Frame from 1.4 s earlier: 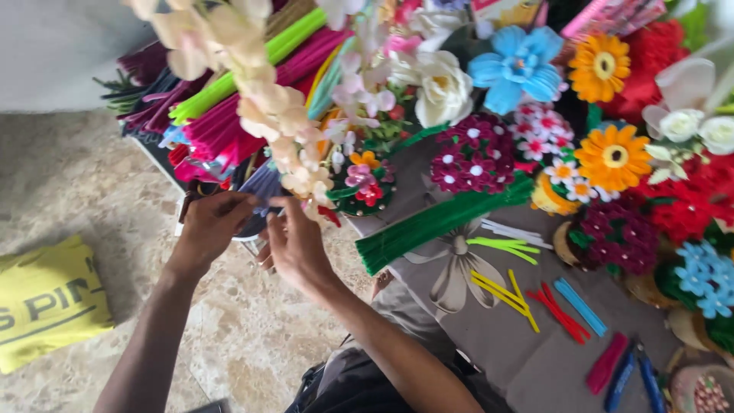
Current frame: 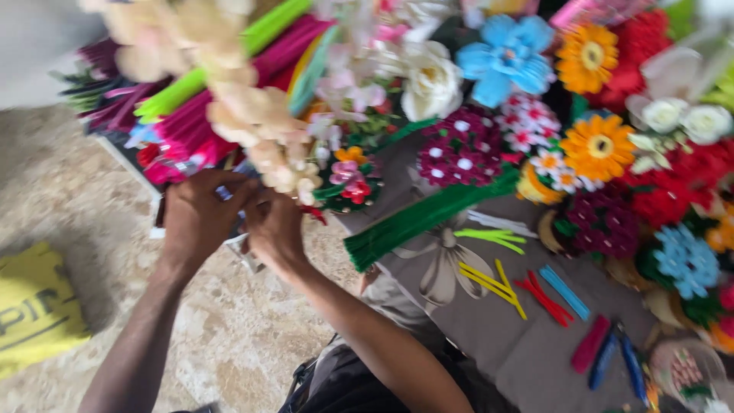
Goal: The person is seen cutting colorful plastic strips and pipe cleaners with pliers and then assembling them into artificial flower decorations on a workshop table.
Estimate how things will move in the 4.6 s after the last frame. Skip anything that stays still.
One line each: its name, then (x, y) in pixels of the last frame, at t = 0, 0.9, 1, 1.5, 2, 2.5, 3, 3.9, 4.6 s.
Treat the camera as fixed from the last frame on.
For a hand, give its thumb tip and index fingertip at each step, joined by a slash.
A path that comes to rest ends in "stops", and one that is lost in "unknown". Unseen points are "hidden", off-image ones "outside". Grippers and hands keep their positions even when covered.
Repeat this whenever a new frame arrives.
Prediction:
bundle of lavender-blue pipe cleaners: (237, 180) (247, 180) (248, 180) (253, 179) (247, 193) (239, 188) (236, 188) (252, 191) (237, 197)
left hand: (253, 185)/(247, 177) (248, 180)/(246, 178) (247, 181)/(246, 175) (250, 182)/(240, 199) (255, 185)/(254, 178) (250, 186)/(253, 180) (247, 192)/(250, 180) (252, 153)/(244, 149) (241, 152)/(226, 177)
right hand: (248, 201)/(242, 208) (257, 199)/(248, 212) (256, 199)/(246, 200) (251, 199)/(246, 213) (254, 204)/(251, 206) (257, 181)/(269, 178) (252, 171)/(248, 188) (261, 179)/(257, 176) (246, 187)/(239, 198)

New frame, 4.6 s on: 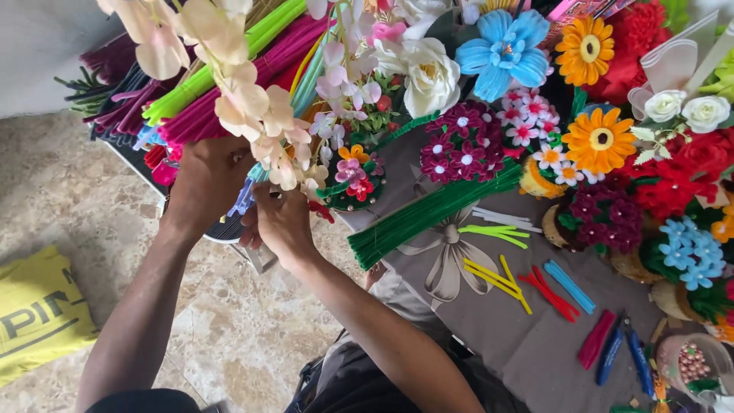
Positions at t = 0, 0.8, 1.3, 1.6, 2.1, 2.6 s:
left hand: (249, 151)/(234, 176) (255, 167)/(232, 189) (267, 171)/(257, 149) (261, 170)/(246, 143) (256, 174)/(247, 144) (260, 182)/(249, 150)
right hand: (254, 185)/(247, 197) (261, 185)/(253, 202) (255, 191)/(251, 199) (242, 206)/(254, 210) (236, 197)/(245, 205) (242, 200)/(233, 216)

